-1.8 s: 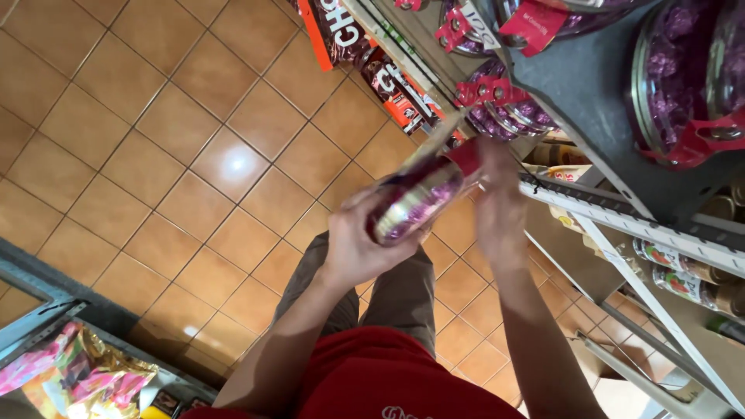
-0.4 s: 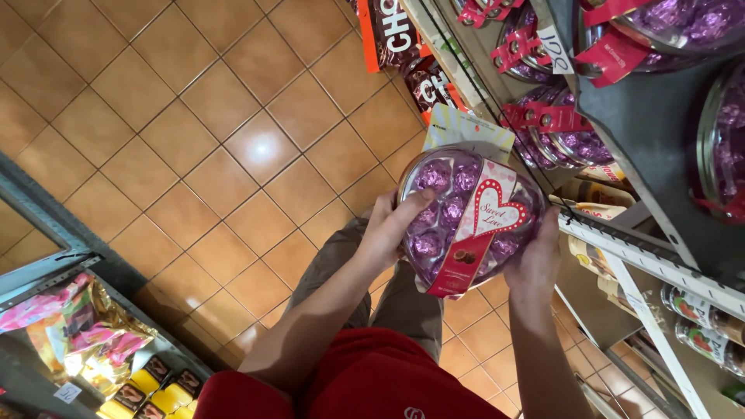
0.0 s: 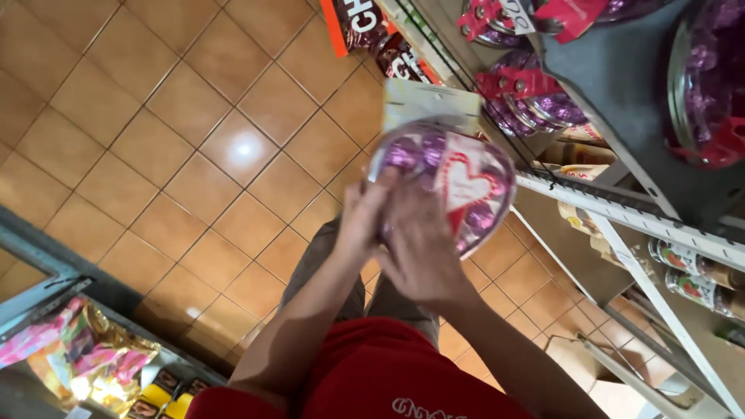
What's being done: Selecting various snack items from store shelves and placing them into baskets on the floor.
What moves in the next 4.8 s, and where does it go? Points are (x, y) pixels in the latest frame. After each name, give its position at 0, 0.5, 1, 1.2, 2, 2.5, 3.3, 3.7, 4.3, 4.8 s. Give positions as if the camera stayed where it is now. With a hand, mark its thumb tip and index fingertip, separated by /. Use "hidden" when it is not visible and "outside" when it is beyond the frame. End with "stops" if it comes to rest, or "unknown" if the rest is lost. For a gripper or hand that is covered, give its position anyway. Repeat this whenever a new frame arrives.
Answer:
heart-shaped box of purple chocolates: (445, 189) (433, 193) (448, 187) (468, 171) (523, 189) (540, 298) (515, 366) (486, 389) outside outside
Adora crispy cashew pouch: (431, 107) (429, 105) (437, 98) (411, 186) (446, 163) (589, 243) (558, 367) (520, 396) outside outside
left hand: (389, 174)/(401, 172) (374, 168)/(394, 161) (403, 197)/(405, 171) (407, 188)/(418, 191) (401, 166)/(413, 172) (513, 269)/(510, 250) (533, 358)/(517, 339) (516, 389)/(499, 365) outside outside
right hand: (384, 243)/(396, 195) (433, 213)/(457, 160) (499, 200)/(482, 181) (514, 195)/(489, 171) (565, 211)/(539, 183) (578, 329)/(607, 317) (521, 399)/(551, 418) (508, 418)/outside outside outside

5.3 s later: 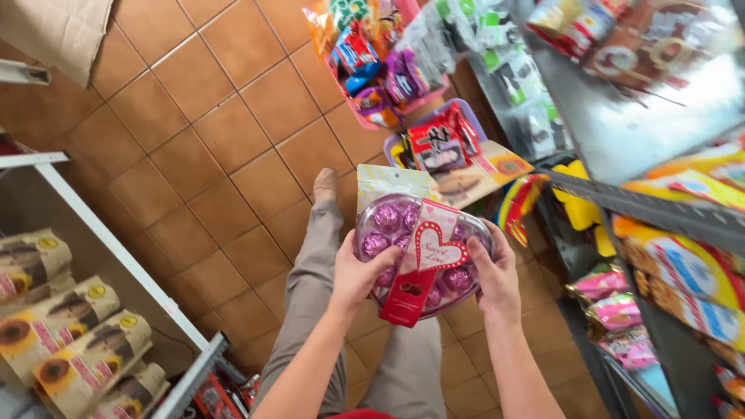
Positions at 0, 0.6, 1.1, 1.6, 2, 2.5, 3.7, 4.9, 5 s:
heart-shaped box of purple chocolates: (423, 254) (390, 134) (444, 157) (437, 158) (452, 156) (465, 144) (452, 178) (470, 191) (469, 192)
Adora crispy cashew pouch: (393, 186) (392, 74) (464, 110) (471, 124) (482, 119) (452, 192) (475, 165) (473, 155) (473, 154)
left hand: (383, 238)/(381, 230) (362, 109)/(364, 113) (429, 128)/(430, 135) (436, 145)/(439, 142) (432, 121)/(445, 124) (435, 115)/(452, 122) (447, 191)/(447, 174) (445, 187)/(452, 161) (448, 180)/(453, 158)
right hand: (470, 240)/(474, 220) (452, 131)/(443, 124) (497, 170)/(491, 156) (451, 164)/(471, 144) (510, 186)/(506, 181) (505, 193)/(504, 186) (455, 183)/(464, 170) (470, 211)/(505, 199) (468, 211)/(504, 200)

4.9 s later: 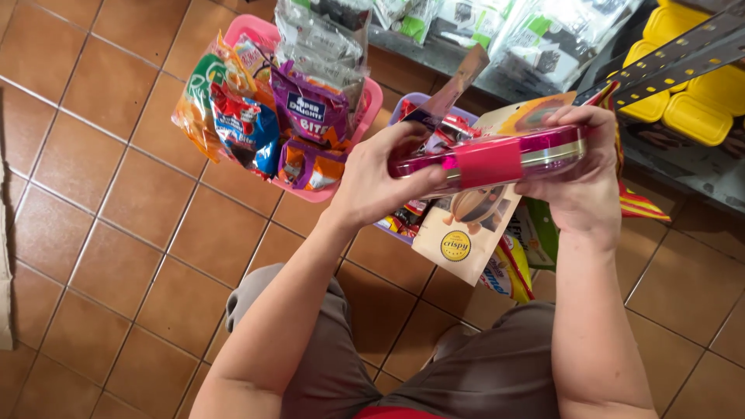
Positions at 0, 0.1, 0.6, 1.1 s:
heart-shaped box of purple chocolates: (489, 159) (489, 161) (505, 131) (556, 84)
Adora crispy cashew pouch: (448, 95) (450, 97) (456, 82) (375, 121)
left hand: (440, 179)/(425, 135) (437, 167)/(425, 132) (414, 141)/(423, 116) (317, 122)/(336, 129)
right hand: (516, 192)/(566, 128) (512, 194)/(566, 129) (576, 155)/(561, 103) (628, 111)/(589, 69)

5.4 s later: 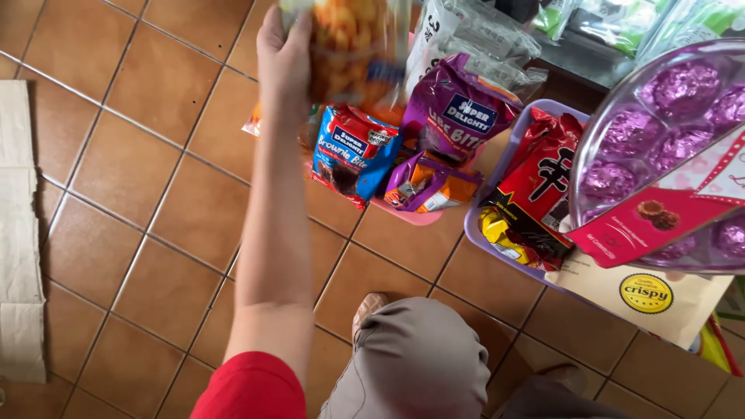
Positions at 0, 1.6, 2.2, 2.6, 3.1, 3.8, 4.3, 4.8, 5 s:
heart-shaped box of purple chocolates: hidden (677, 165) (550, 142) (344, 74) (348, 101) (362, 88) (350, 92) (369, 103) (367, 107)
Adora crispy cashew pouch: (355, 47) (366, 73) (267, 50) (246, 56) (317, 77) (309, 57) outside outside outside
left hand: (299, 15)/(302, 3) (355, 84)/(328, 87) (233, 89)/(247, 65) (219, 98)/(246, 75) (275, 101)/(285, 92) (268, 90)/(276, 82) (379, 55)/outside (399, 80)/(352, 8) (392, 74)/outside

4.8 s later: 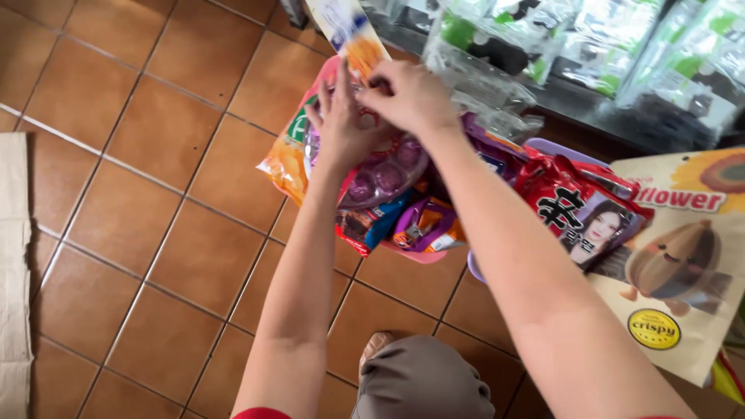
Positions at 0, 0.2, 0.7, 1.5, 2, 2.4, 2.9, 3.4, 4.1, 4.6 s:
heart-shaped box of purple chocolates: (370, 154) (368, 158) (351, 146) stops
Adora crispy cashew pouch: (349, 35) (361, 22) (356, 40) (346, 97) (358, 94) (354, 93) (356, 71) stops
left hand: (397, 128)/(349, 64) (390, 123)/(341, 55) (350, 56)/(334, 57) (325, 75)/(326, 71) (343, 77)/(346, 54) (308, 69)/(313, 34) (433, 116)/(433, 82) (592, 179)/(577, 166) (456, 296)/(455, 294) (527, 268)/(516, 252)
right hand: (362, 96)/(373, 76) (366, 96)/(376, 66) (465, 125)/(468, 118) (535, 162)/(533, 158) (526, 169)/(526, 163) (535, 151)/(535, 163) (638, 187)/(636, 175) (671, 200)/(671, 203) (687, 96)/(681, 97) outside

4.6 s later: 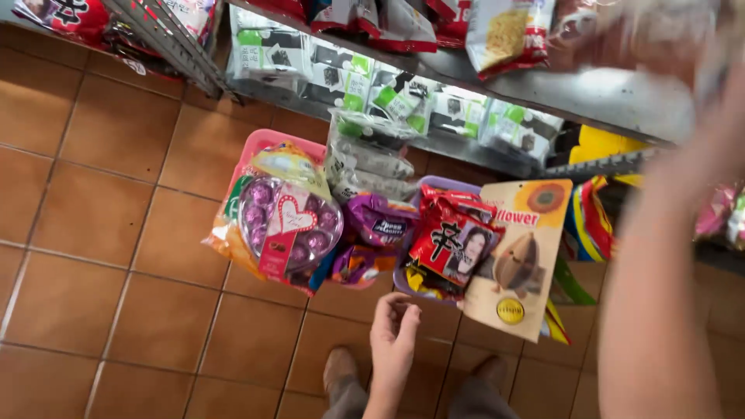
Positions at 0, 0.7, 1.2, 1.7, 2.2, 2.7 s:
brown Oishi O-Puff bag: (629, 35) (465, 272) (504, 249) (483, 240) (512, 229) (499, 250)
left hand: (415, 310)/(410, 298) (444, 298)/(418, 263) (477, 260)/(463, 228) (460, 241)/(452, 218) (488, 237)/(473, 209) (439, 200)/(444, 205)
right hand: (677, 101)/(682, 80) (469, 302)/(470, 263) (498, 263)/(505, 233) (493, 239)/(486, 220) (502, 240)/(517, 206) (499, 265)/(497, 231)

